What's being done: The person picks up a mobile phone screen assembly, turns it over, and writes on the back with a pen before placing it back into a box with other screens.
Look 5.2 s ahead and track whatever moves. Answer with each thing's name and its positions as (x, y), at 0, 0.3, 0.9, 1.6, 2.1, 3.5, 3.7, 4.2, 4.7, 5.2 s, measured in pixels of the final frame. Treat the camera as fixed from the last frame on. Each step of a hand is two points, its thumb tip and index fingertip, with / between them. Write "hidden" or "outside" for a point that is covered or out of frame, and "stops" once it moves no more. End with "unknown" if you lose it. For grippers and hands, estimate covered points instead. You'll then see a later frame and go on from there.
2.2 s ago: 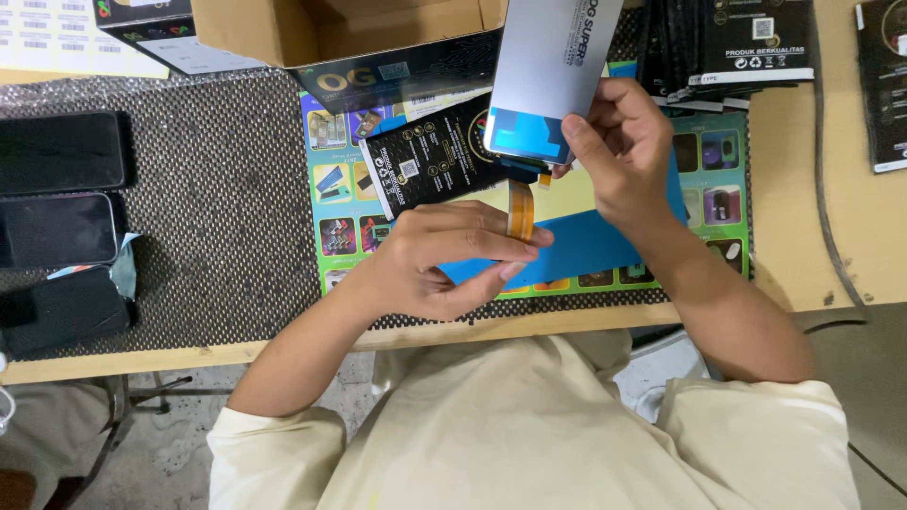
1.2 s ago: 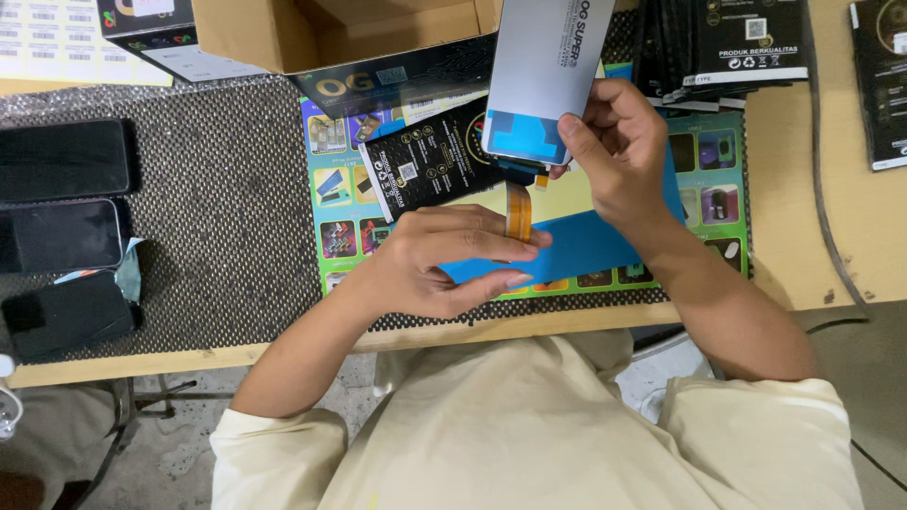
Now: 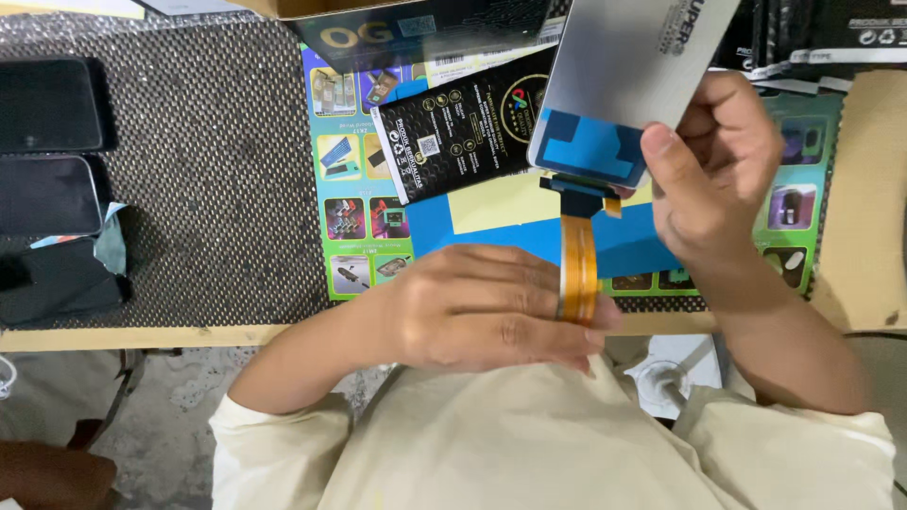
silver-backed phone screen with flex cable: (635, 51) (626, 58) (753, 5) (652, 30) (630, 30) (657, 31) (625, 48) (621, 61) (505, 75) (540, 88)
left hand: (583, 368)/(601, 336) (587, 361)/(600, 332) (575, 310)/(581, 287) (573, 202)/(586, 227) (552, 220)/(568, 211) (531, 355)/(605, 210) (553, 218)/(581, 199) (548, 213)/(556, 202) (443, 126)/(485, 87) (548, 182)/(524, 93)
right hand: (655, 133)/(662, 91) (654, 139)/(664, 101) (775, 98)/(766, 49) (656, 141)/(652, 109) (638, 147)/(631, 121) (642, 159)/(636, 137) (627, 166)/(628, 150) (609, 193)/(619, 180) (595, 174)/(572, 147) (716, 139)/(720, 108)

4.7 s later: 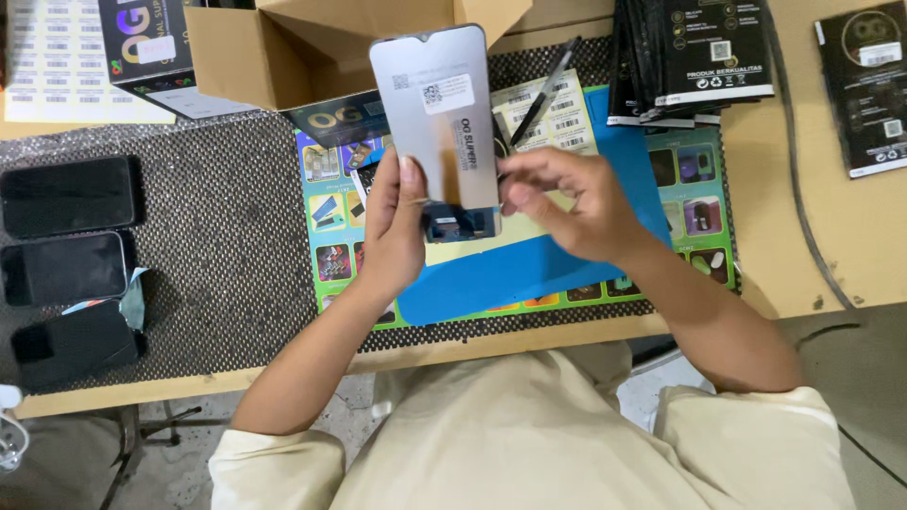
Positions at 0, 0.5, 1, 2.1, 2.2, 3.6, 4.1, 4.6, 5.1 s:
silver-backed phone screen with flex cable: (442, 130) (470, 137) (487, 155) (492, 160) (490, 159) (471, 202) (466, 201) (457, 192) (478, 186)
black and clear pen: (544, 93) (544, 93) (544, 93) (544, 93) (544, 93) (544, 93) (542, 87) (545, 56) (569, 176)
small white barcode sticker: hidden (580, 175) (580, 175) (578, 176) (577, 178) (467, 193) (474, 197) (461, 184) (471, 177)
left hand: (400, 170)/(430, 140) (487, 204)/(461, 142) (508, 226)/(484, 166) (501, 229)/(485, 176) (500, 225)/(484, 171) (484, 180)/(476, 173) (469, 185)/(472, 173) (442, 175)/(459, 141) (477, 196)/(470, 176)
right hand: (515, 190)/(498, 174) (605, 159)/(602, 136) (596, 182)/(597, 167) (578, 187)/(598, 174) (578, 188)/(597, 180) (502, 185)/(489, 169) (525, 150)/(514, 117) (550, 110)/(566, 70) (500, 172)/(521, 164)

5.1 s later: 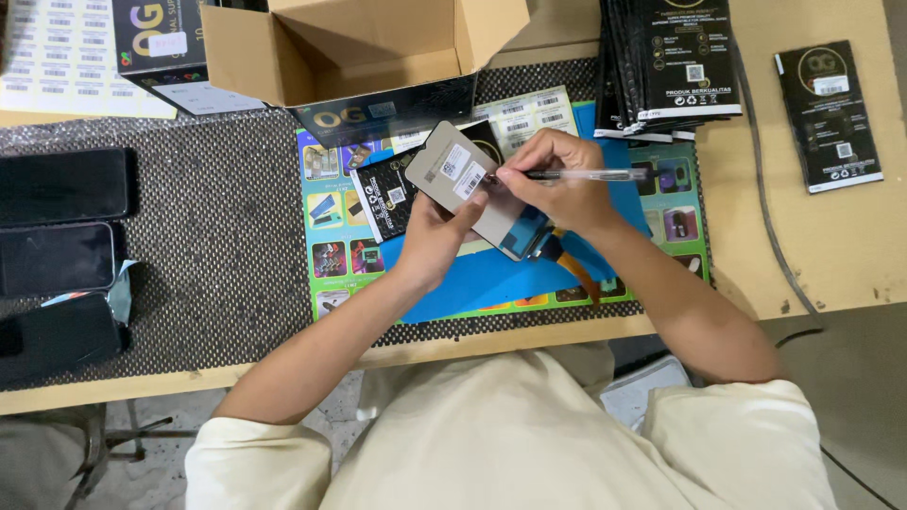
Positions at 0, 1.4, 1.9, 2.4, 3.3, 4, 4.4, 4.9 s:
silver-backed phone screen with flex cable: (476, 190) (479, 189) (477, 189) (479, 190) (487, 197) (568, 106) (606, 64) (573, 86)
black OG packaging pouch: (408, 187) (408, 187) (408, 187) (408, 187) hidden (438, 174) (444, 172) (434, 162)
black and clear pen: (570, 174) (550, 156) (546, 155) (546, 155) (538, 143) stops
small white barcode sticker: (471, 180) (476, 182) (475, 182) (475, 182) (491, 184) (585, 95) (631, 60) (582, 84)
left hand: (475, 199)/(468, 180) (488, 198)/(486, 185) (485, 199)/(483, 182) (487, 198)/(487, 184) (485, 196)/(489, 162) (475, 212)/(450, 155) (486, 199)/(445, 117) (480, 185)/(436, 113)
right hand: (499, 176)/(519, 169) (505, 154)/(527, 172) (501, 153)/(520, 168) (505, 152)/(525, 170) (542, 142)/(531, 94) (622, 77)/(643, 31) (667, 68)/(718, 30) (619, 84)/(662, 41)

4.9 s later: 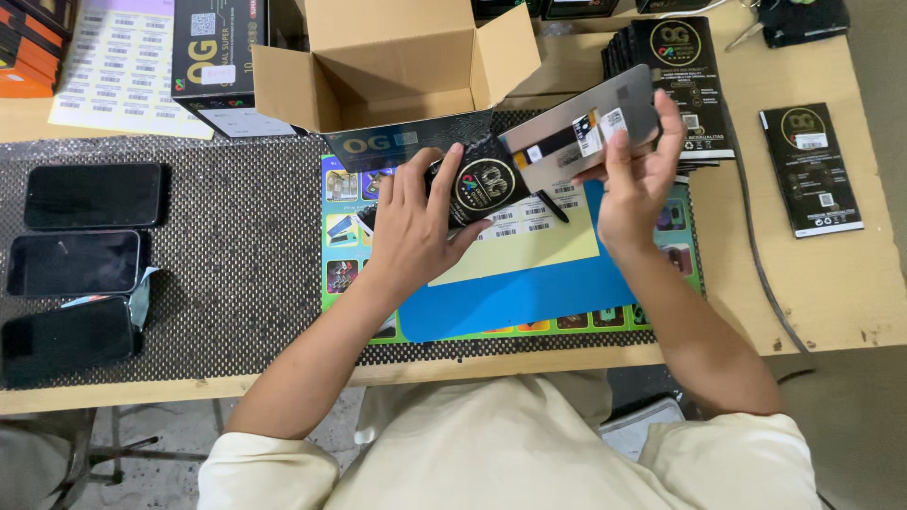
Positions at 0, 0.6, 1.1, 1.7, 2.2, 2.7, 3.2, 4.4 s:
black OG packaging pouch: (451, 193) (468, 185) (410, 136) hidden hidden hidden hidden hidden
black OG packaging pouch: (687, 85) (687, 85) (687, 85) (721, 75) (494, 189) (487, 222) (460, 219) (403, 242)
left hand: (491, 216)/(455, 150) (481, 205)/(452, 137) (381, 163)/(391, 155) (398, 121)/(398, 101) (487, 245)/(417, 139) (505, 257)/(459, 187) (493, 230)/(515, 200) (485, 208)/(496, 213)
right hand: (620, 134)/(658, 99) (531, 192)/(524, 159) (671, 115)/(679, 93) (724, 78)/(734, 98) (514, 228)/(514, 211) (536, 278)/(537, 236) (529, 226)/(519, 227) (640, 141)/(619, 145)

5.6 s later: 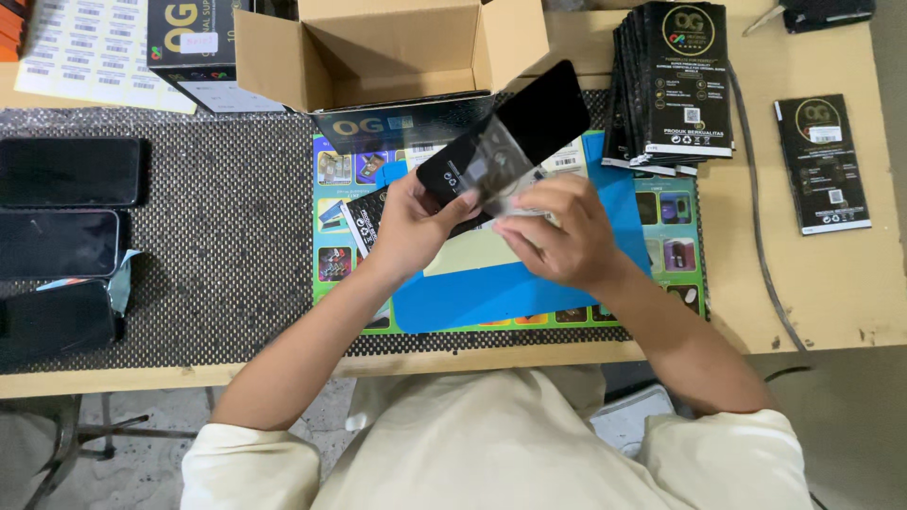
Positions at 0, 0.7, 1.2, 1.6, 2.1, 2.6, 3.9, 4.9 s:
silver-backed phone screen with flex cable: (503, 139) (477, 93) (470, 139) (449, 143) (445, 151) (449, 143) (500, 203) (510, 188)
clear printed protective film: (496, 167) (489, 189) (478, 205) (452, 221) (429, 225) (430, 221) (508, 178) (521, 177)
left hand: (480, 194)/(479, 177) (434, 179)/(420, 127) (414, 212)/(420, 128) (389, 202)/(396, 127) (387, 195)/(396, 129) (390, 194)/(395, 133) (450, 180)/(474, 163) (444, 177)/(458, 205)
right hand: (497, 222)/(505, 224) (605, 195)/(609, 188) (586, 192)/(588, 184) (546, 219)/(552, 214) (531, 236)/(534, 232) (529, 229)/(529, 228) (596, 148)/(593, 157) (612, 156)/(611, 166)

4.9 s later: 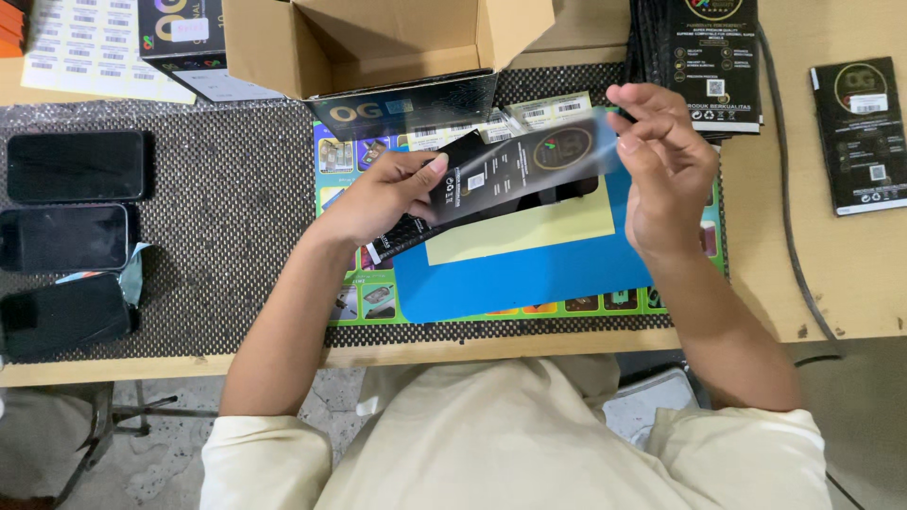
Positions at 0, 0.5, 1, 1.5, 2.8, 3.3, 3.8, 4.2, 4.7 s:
black and clear pen: (516, 125) (516, 125) (516, 125) (516, 125) (516, 125) (516, 125) (516, 125) (516, 125) (575, 122)
silver-backed phone screen with flex cable: (513, 173) (515, 184) (516, 164) (518, 132) (533, 132) (537, 179) (542, 201) (511, 154) (504, 145)
clear printed protective film: (524, 162) (520, 165) (525, 160) (527, 134) (533, 132) (537, 179) hidden hidden hidden
left hand: (444, 163)/(460, 192) (443, 162)/(413, 194) (447, 159)/(456, 191) (428, 145)/(459, 163) (458, 178)/(482, 188) (450, 161)/(478, 177) (493, 220)/(526, 243) (496, 218)/(500, 152) (490, 205)/(490, 146)
right hand: (623, 136)/(622, 147) (626, 133)/(622, 141) (630, 137)/(630, 147) (647, 115)/(647, 125) (626, 111)/(611, 64) (596, 152)/(600, 149) (561, 175)/(580, 177) (580, 168)/(584, 171) (577, 155)/(588, 149)

